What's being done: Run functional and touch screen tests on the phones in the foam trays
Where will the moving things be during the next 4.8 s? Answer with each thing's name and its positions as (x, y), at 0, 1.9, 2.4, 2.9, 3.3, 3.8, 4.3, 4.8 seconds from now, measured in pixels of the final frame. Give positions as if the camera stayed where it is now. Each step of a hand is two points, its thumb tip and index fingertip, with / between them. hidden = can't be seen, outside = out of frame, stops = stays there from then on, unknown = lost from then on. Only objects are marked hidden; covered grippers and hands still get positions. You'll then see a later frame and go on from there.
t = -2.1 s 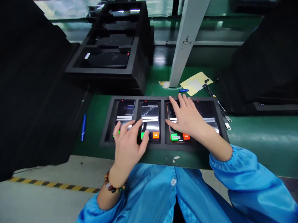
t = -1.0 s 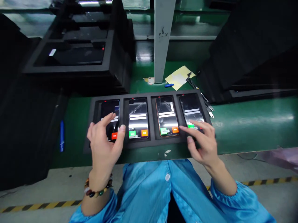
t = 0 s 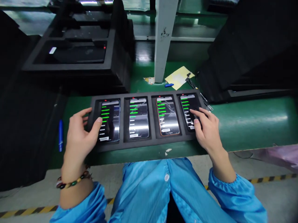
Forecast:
left hand: (102, 120)/(91, 108) (110, 116)/(91, 101) (109, 112)/(88, 99) (108, 115)/(86, 100) (137, 113)/(129, 92) (134, 111)/(132, 98) (101, 112)/(90, 104) (89, 121)/(89, 116)

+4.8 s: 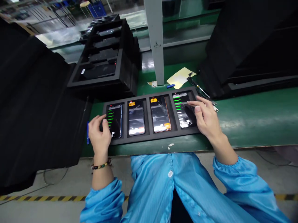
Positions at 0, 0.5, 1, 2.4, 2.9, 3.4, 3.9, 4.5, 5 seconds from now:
left hand: (107, 120)/(107, 116) (125, 127)/(128, 118) (133, 118)/(137, 110) (114, 119)/(113, 113) (110, 121)/(110, 115) (104, 128)/(105, 122) (108, 133)/(111, 125) (110, 122)/(109, 115) (112, 122)/(110, 115)
right hand: (197, 108)/(189, 103) (182, 120)/(176, 112) (164, 114)/(160, 108) (190, 114)/(184, 104) (169, 123)/(160, 114) (146, 126)/(137, 120) (169, 116)/(161, 107) (192, 108)/(186, 102) (190, 110)/(185, 103)

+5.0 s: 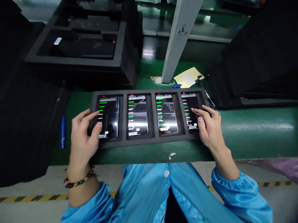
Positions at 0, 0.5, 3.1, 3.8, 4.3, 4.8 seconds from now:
black foam tray of four phones: (88, 22) (88, 22) (84, 17) (123, 86) (153, 139) (151, 139)
left hand: (101, 123)/(98, 112) (99, 122)/(95, 112) (102, 71)/(86, 54) (33, 108)/(44, 84) unknown
right hand: (199, 119)/(193, 110) (176, 128)/(167, 121) (211, 144)/(219, 135) (185, 120)/(192, 118) (216, 145)/(215, 139) (201, 135)/(209, 118)

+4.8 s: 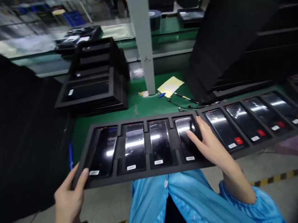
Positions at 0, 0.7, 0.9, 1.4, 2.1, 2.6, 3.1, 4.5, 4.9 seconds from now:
bunch of black adapter cables: (186, 107) (186, 107) (186, 107) (186, 107) (196, 93) (179, 80) (139, 106) (141, 107) (141, 107)
left hand: (86, 168)/(84, 163) (115, 147)/(110, 135) (115, 148)/(111, 134) (115, 142)/(108, 133) (114, 142)/(110, 134) (114, 142)/(111, 135) (111, 143)/(109, 136) (134, 147)/(126, 136) (140, 140)/(143, 127)
right hand: (189, 131)/(195, 116) (178, 134)/(183, 123) (179, 133)/(184, 124) (199, 111)/(198, 109) (205, 98)/(204, 97) (186, 92)/(184, 89) (152, 98)/(136, 99) (160, 150)/(159, 136) (159, 154)/(161, 139)

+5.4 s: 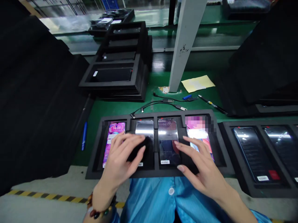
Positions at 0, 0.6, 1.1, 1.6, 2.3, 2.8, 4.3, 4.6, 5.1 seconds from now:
left hand: (140, 148)/(145, 140) (140, 149)/(142, 138) (142, 151)/(142, 134) (109, 152)/(113, 148) (103, 153)/(108, 146) (107, 144)/(104, 129) (105, 150)/(110, 145) (105, 147)/(105, 138) (102, 149)/(111, 141)
right hand: (180, 165)/(178, 148) (188, 156)/(183, 142) (174, 166)/(167, 151) (213, 163)/(201, 147) (197, 150)/(192, 131) (211, 142)/(209, 124) (178, 143)/(174, 127) (178, 147)/(171, 134) (177, 144)/(171, 133)

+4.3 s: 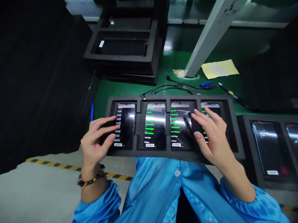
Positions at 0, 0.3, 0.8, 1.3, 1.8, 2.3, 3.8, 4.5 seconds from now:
bunch of black adapter cables: (171, 87) (171, 87) (171, 87) (171, 87) (171, 87) (171, 87) (166, 86) (165, 83)
left hand: (115, 132)/(120, 128) (115, 129)/(115, 120) (112, 131)/(120, 124) (113, 131)/(119, 119) (119, 128)/(121, 114) (147, 124)/(153, 111) (125, 126)/(129, 118) (118, 130)/(120, 122)
right hand: (194, 132)/(192, 115) (193, 136)/(187, 122) (192, 133)/(186, 122) (192, 133)/(186, 121) (194, 132)/(188, 121) (224, 128)/(215, 117) (177, 87)/(177, 80) (177, 81)/(175, 77)

